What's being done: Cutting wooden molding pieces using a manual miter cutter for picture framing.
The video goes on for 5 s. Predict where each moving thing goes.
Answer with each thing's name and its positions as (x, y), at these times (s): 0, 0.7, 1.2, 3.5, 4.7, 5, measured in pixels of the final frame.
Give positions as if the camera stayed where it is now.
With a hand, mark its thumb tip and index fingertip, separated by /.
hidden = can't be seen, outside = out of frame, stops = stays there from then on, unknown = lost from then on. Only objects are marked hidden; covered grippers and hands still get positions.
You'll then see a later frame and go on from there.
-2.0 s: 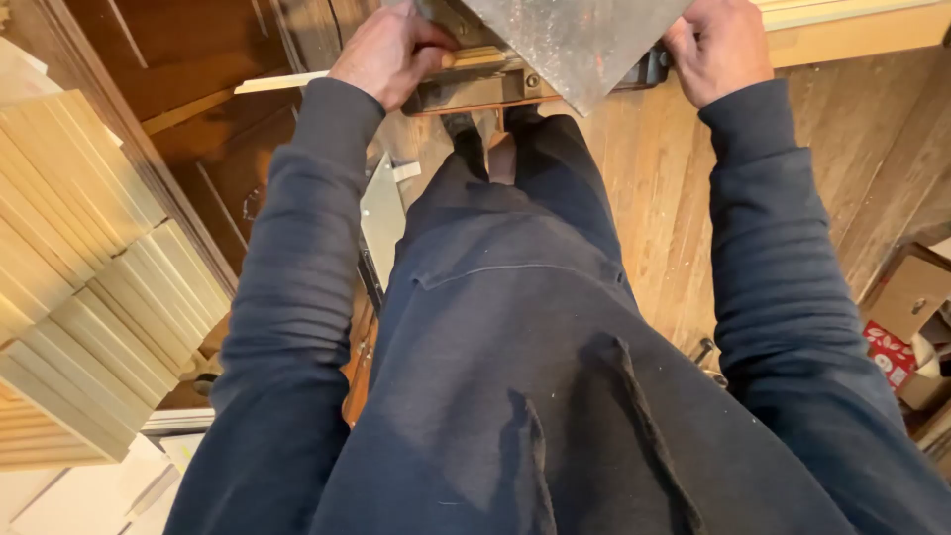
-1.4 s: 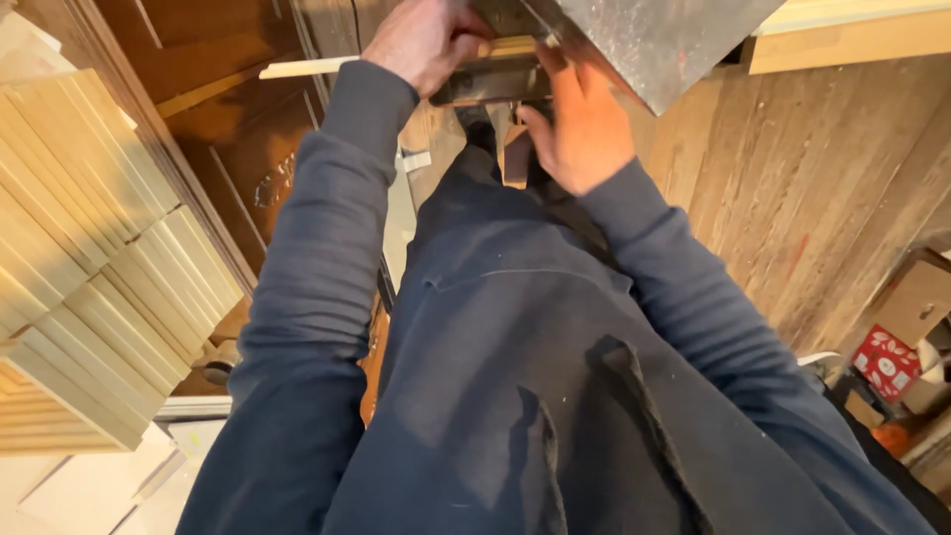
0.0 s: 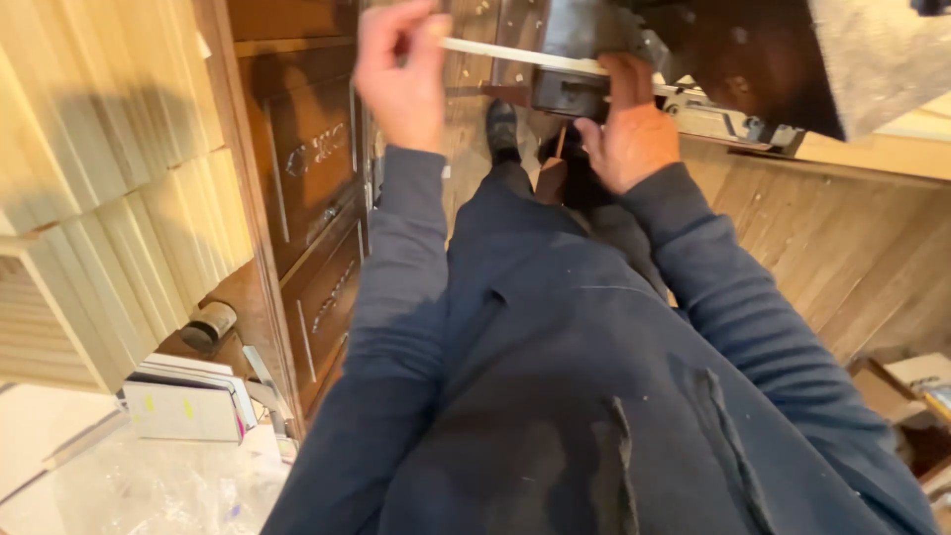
short wooden molding piece: (520, 55) (507, 70) (505, 69) (516, 50) (530, 50) (531, 47)
long wooden molding strip: (713, 101) (683, 124) (675, 129) (717, 106) (669, 77) (670, 76)
left hand: (439, 23)/(428, 9) (399, 61)/(394, 40) (407, 57)/(406, 42) (599, 49)/(600, 32) (604, 54)/(606, 40) (604, 57)/(607, 43)
right hand: (582, 125)/(608, 59) (576, 132)/(592, 79) (586, 96)/(579, 84) (588, 119)/(617, 60) (590, 116)/(626, 48) (589, 119)/(627, 48)

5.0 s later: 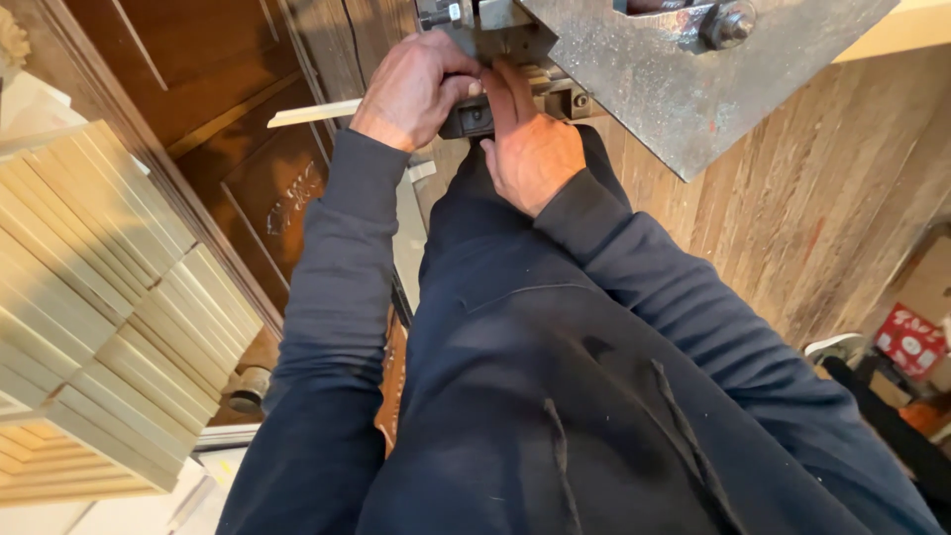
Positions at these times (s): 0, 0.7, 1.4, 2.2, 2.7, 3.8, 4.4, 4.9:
short wooden molding piece: (398, 103) (408, 110) (439, 89) (445, 82) (447, 81) (447, 88) stops
long wooden molding strip: (550, 82) (555, 80) (553, 78) (540, 72) (541, 67) (542, 63) (543, 67) (544, 50)
left hand: (475, 86)/(474, 70) (482, 90)/(485, 73) (396, 101)/(392, 97) (411, 91)/(404, 98) (412, 92)/(407, 97) (410, 95)/(402, 101) stops
right hand: (486, 147)/(493, 72) (477, 160)/(502, 70) (481, 147)/(491, 69) (457, 137)/(499, 56) stops

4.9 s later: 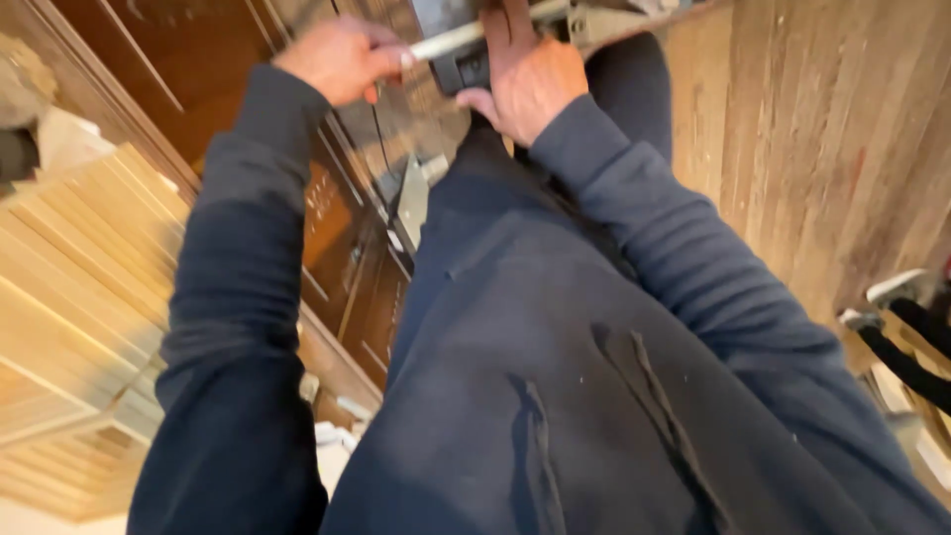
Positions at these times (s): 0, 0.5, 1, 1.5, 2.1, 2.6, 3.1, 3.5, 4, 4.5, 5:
short wooden molding piece: (438, 46) (361, 87) (394, 214) (495, 170) (635, 141) (709, 142) (759, 124) (753, 132) (761, 165) (852, 87) outside
short wooden molding piece: hidden (364, 100) (388, 243) (502, 219) (702, 207) outside outside outside outside hidden hidden
long wooden molding strip: (550, 10) hidden hidden hidden hidden outside outside outside outside outside outside
left hand: (407, 56)/(400, 68) (311, 109)/(311, 122) (377, 244)/(413, 250) (458, 201)/(502, 219) (624, 126)/(633, 173) (632, 197)/(622, 207) (718, 190)/(709, 186) (718, 199)/(706, 196) (719, 200)/(681, 200) (743, 121)/(759, 91) (767, 9)/outside
right hand: (459, 96)/(492, 7) (507, 50)/(500, 34) (496, 60)/(503, 56) (546, 195)/(539, 191) (649, 117)/(616, 121) (919, 128)/(882, 116) outside outside (805, 33)/(801, 47) outside outside

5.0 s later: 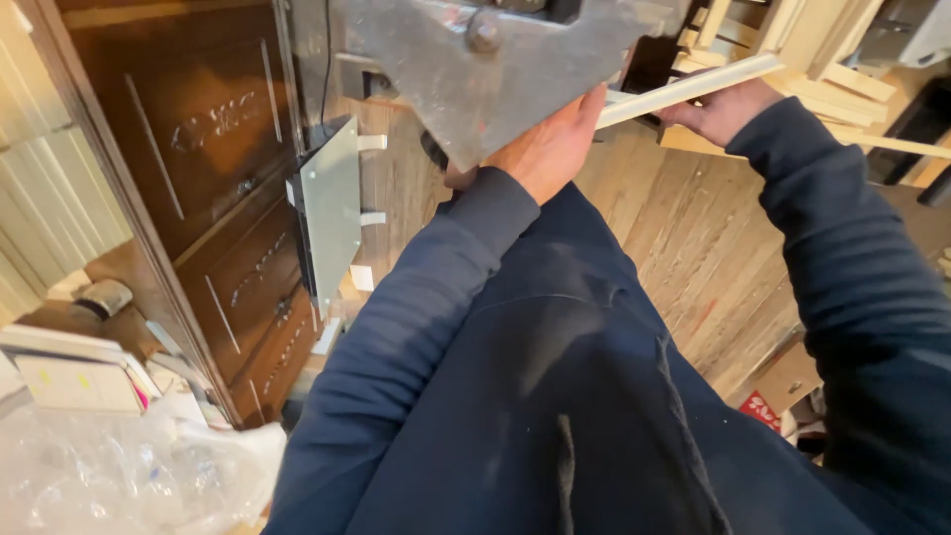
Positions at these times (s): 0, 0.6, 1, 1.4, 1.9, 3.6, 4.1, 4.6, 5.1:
short wooden molding piece: (639, 106) (633, 86) (614, 97) (612, 99) (636, 86) (613, 79) (604, 78) stops
long wooden molding strip: (788, 128) (784, 119) (782, 115) (780, 119) (781, 118) (831, 122) (832, 120) (831, 123) (828, 128)
left hand: (587, 112)/(596, 80) (591, 99)/(596, 81) (531, 83)/(547, 57) (530, 86)/(549, 60) (539, 83)/(550, 65) (566, 89)/(564, 82) (549, 100)/(551, 94) (550, 95)/(548, 88) (551, 91)/(547, 83)
right hand: (661, 118)/(662, 106) (665, 99)/(688, 114) (659, 98)/(685, 106) (656, 97)/(681, 107) (656, 95)/(682, 111) (623, 83)/(619, 87) (621, 87)/(638, 108) (624, 87)/(634, 107) (625, 82)/(624, 91)

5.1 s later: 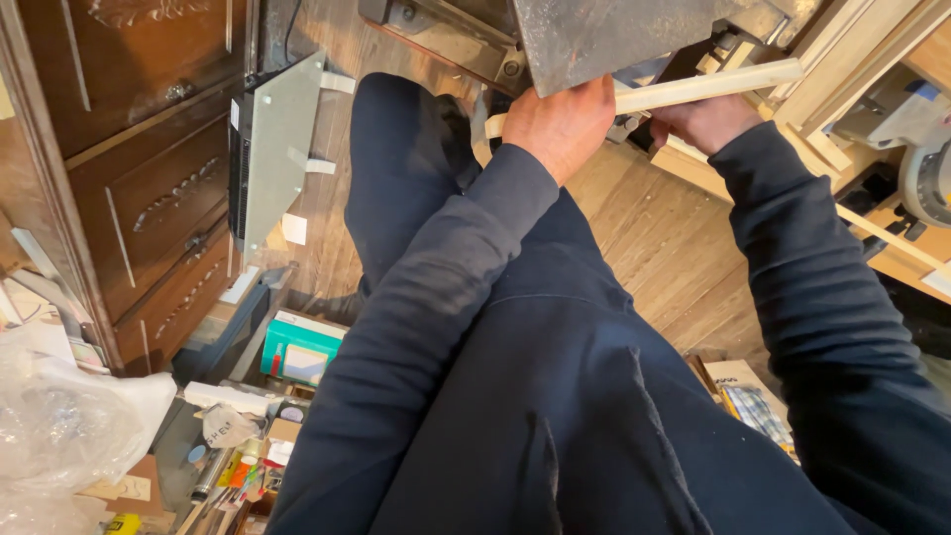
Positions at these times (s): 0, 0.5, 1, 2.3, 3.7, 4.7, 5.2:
short wooden molding piece: (649, 98) (648, 98) (649, 92) (649, 87) (327, 120) (334, 57) outside
long wooden molding strip: (814, 198) (814, 198) (811, 192) (811, 188) (766, 256) (591, 259) (604, 107)
left hand: (591, 94)/(588, 85) (590, 95)/(587, 87) (592, 96)/(589, 80) (588, 96)/(591, 87) (330, 197)/(323, 188) (302, 130)/(289, 111) outside
right hand: (656, 105)/(649, 114) (655, 104)/(659, 128) (653, 103)/(660, 133) (655, 106)/(655, 122) (635, 204)/(634, 226) (462, 206)/(505, 211) (681, 164)/(724, 157)

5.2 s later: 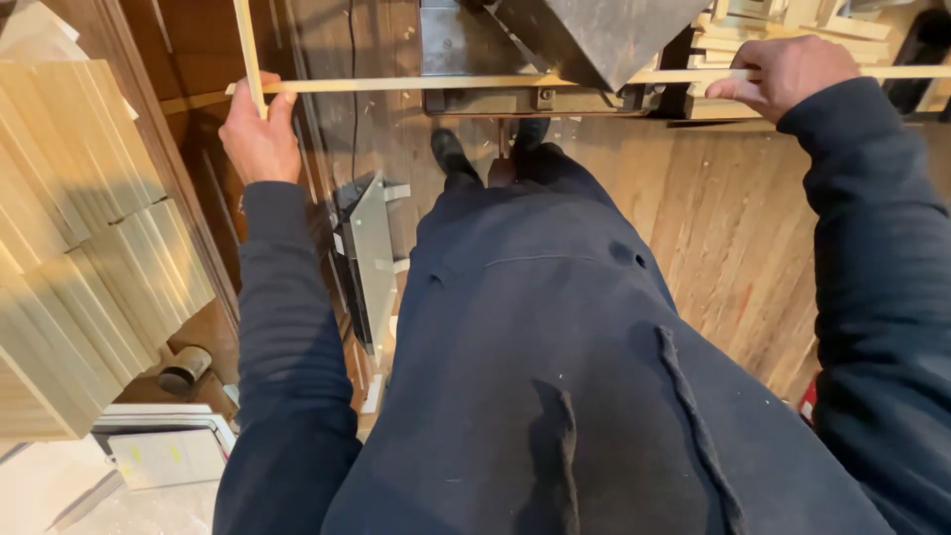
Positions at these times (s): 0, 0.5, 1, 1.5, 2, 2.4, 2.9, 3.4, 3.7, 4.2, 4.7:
short wooden molding piece: (248, 52) (271, 34) (316, 107) (327, 86) (352, 42) (371, 27) (365, 21) (380, 30) (375, 32) (306, 31) (310, 38)
long wooden molding strip: (624, 79) (640, 54) (611, 46) (604, 43) (600, 43) (593, 34) (575, 32) (570, 30) (562, 30) (515, 32) (507, 40)
left hand: (285, 90)/(268, 79) (301, 61)/(288, 42) (353, 126)/(372, 118) (341, 100)/(360, 108) (338, 68)/(334, 67) (352, 34)/(344, 27) (335, 27)/(346, 17) (333, 38)/(342, 31) (330, 39)/(335, 34) (153, 47)/(148, 29) (193, 50)/(186, 36)
right hand: (713, 90)/(750, 66) (707, 40)/(711, 57) (697, 31)/(704, 46) (703, 28)/(706, 43) (705, 27)/(710, 41) (705, 24)/(710, 31) (719, 25)/(716, 40) outside/(772, 25) (496, 119)/(493, 76) (428, 46)/(408, 26) (419, 51)/(397, 30)

